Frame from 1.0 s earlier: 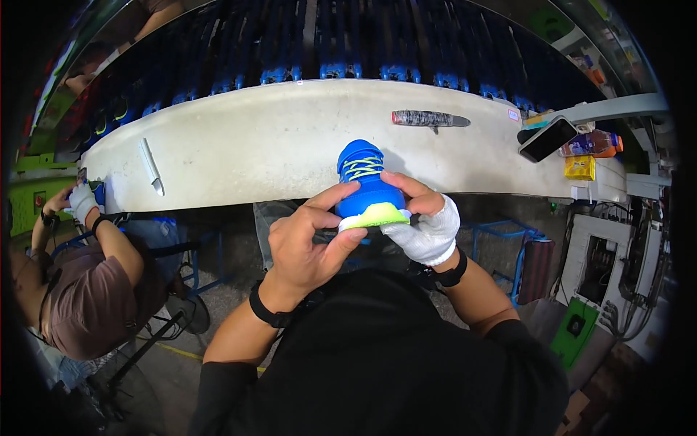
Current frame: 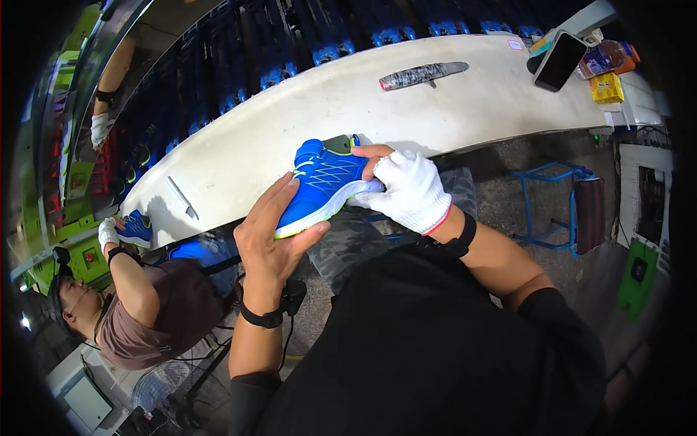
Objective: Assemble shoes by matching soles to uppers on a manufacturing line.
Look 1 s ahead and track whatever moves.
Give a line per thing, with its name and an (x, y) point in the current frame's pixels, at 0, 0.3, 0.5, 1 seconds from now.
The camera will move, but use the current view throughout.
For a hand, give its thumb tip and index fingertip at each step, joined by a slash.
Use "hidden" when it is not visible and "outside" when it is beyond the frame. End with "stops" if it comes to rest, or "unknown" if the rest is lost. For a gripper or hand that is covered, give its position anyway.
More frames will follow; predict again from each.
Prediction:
blue sneaker with neon green and white sole: (323, 187) (341, 188) (383, 179) (379, 172)
left hand: (330, 224)/(295, 181) (346, 229)/(323, 185) (386, 209)/(363, 171) (393, 219)/(365, 223)
right hand: (359, 197)/(375, 181) (379, 192)/(383, 151) (380, 256)/(375, 173) (381, 233)/(389, 170)

